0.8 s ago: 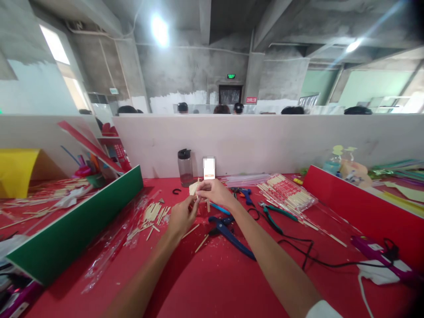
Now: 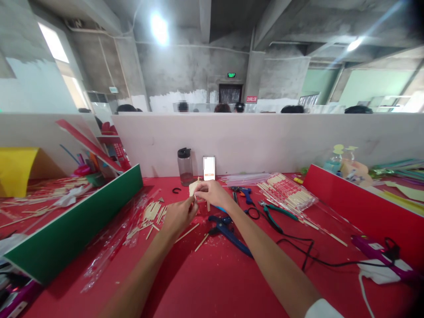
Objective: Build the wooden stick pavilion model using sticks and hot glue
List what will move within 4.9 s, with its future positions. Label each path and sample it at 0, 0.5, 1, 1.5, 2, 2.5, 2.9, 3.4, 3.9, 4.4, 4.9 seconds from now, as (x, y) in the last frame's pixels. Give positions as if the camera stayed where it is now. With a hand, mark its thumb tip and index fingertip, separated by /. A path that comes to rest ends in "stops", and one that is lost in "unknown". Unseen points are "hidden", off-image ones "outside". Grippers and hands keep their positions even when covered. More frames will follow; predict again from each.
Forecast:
left hand: (194, 203)/(193, 205) (194, 203)/(192, 203) (195, 201)/(192, 202) (195, 200)/(189, 204) (194, 197)/(189, 197) (192, 198)/(192, 195) (191, 200)/(195, 195) stops
right hand: (196, 194)/(195, 197) (203, 183)/(201, 176) (202, 187)/(198, 182) stops

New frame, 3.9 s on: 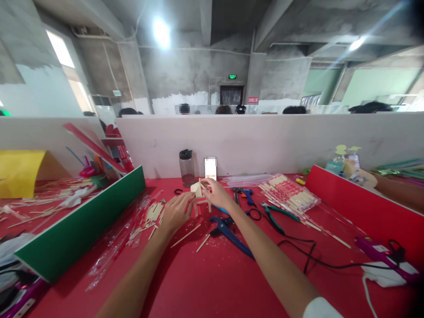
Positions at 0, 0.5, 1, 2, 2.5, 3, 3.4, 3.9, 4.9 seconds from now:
long wooden stick: (185, 236) (185, 236) (185, 236) (192, 230) (190, 222) (192, 212) (195, 211) stops
left hand: (192, 201)/(195, 196) (194, 201)/(196, 196) (191, 203)/(197, 197) (192, 229)/(191, 231) (196, 219)/(193, 223) (197, 207)/(192, 209) (199, 206)/(197, 208) stops

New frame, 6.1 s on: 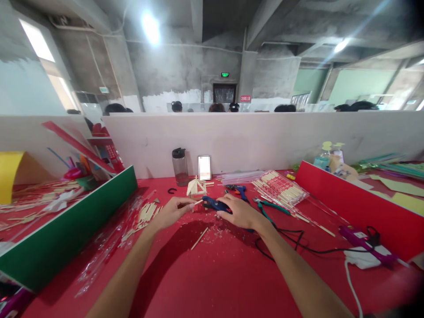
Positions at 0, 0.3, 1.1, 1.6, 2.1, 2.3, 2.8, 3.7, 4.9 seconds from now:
long wooden stick: (189, 207) (192, 208) (192, 207) (193, 206) (194, 208) (194, 208) (194, 210) (185, 210) (197, 214)
dark blue cutting pliers: (217, 205) (215, 206) (215, 205) (216, 204) (213, 204) (212, 204) (211, 207) (214, 221) (217, 231)
right hand: (219, 213)/(216, 203) (218, 212)/(214, 204) (219, 210)/(215, 203) (219, 209)/(215, 202) (217, 209)/(217, 207) (214, 207)/(219, 208) (213, 205)/(219, 217) (210, 224)/(216, 218) (202, 196)/(202, 197)

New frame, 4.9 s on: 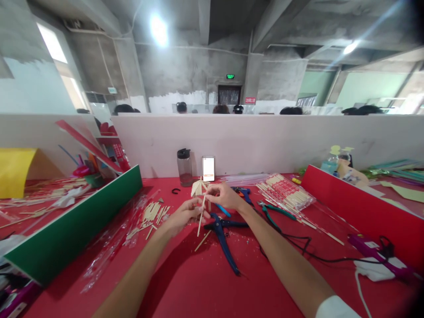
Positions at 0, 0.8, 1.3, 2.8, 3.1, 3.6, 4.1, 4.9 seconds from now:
long wooden stick: (201, 216) (203, 212) (203, 210) (195, 209) stops
left hand: (206, 208)/(202, 209) (208, 207)/(205, 209) (207, 203)/(203, 204) (199, 203)/(195, 205) (201, 204)/(195, 205) (200, 203)/(192, 186) stops
right hand: (207, 197)/(206, 199) (208, 196)/(208, 199) (223, 185)/(227, 192) (201, 186)/(198, 180) (201, 185)/(198, 180) (201, 186)/(197, 181) (200, 186)/(196, 181) (214, 189)/(215, 190)

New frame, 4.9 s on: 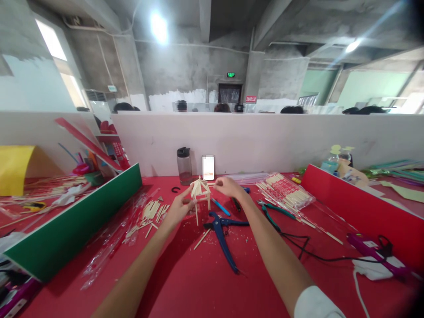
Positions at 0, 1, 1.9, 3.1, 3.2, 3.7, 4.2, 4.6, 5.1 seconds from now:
light blue pen: (221, 208) hidden (227, 188) (207, 188) (207, 188) (207, 187) (207, 187) (207, 188) (214, 181)
right hand: (214, 187)/(215, 189) (218, 194)/(219, 194) (219, 181)/(212, 183) (202, 193)/(197, 194) (202, 193)/(197, 194) (201, 193)/(197, 194) (201, 193)/(196, 194) (201, 194)/(196, 195) (207, 185)/(204, 185)

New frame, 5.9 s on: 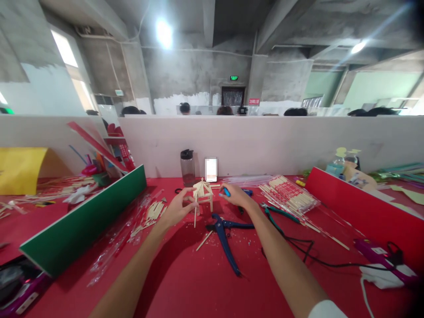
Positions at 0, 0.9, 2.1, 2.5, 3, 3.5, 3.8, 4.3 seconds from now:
long wooden stick: (195, 210) (211, 218) (206, 215) (206, 214) (209, 213) (214, 214) stops
light blue pen: (226, 192) (228, 209) (230, 203) (231, 202) (234, 199) (234, 200) (233, 199) (232, 193)
left hand: (199, 203)/(197, 191) (214, 209)/(214, 211) (211, 207)/(213, 210) (209, 204)/(211, 206) (211, 203)/(212, 205) (216, 205)/(217, 208) (217, 205)/(218, 208) (216, 205)/(215, 202)
right hand: (222, 196)/(220, 192) (218, 212)/(218, 209) (222, 203)/(217, 198) (226, 200)/(218, 199) (229, 200)/(221, 200) (229, 201)/(220, 202) (227, 199)/(220, 202) (232, 197)/(231, 192)

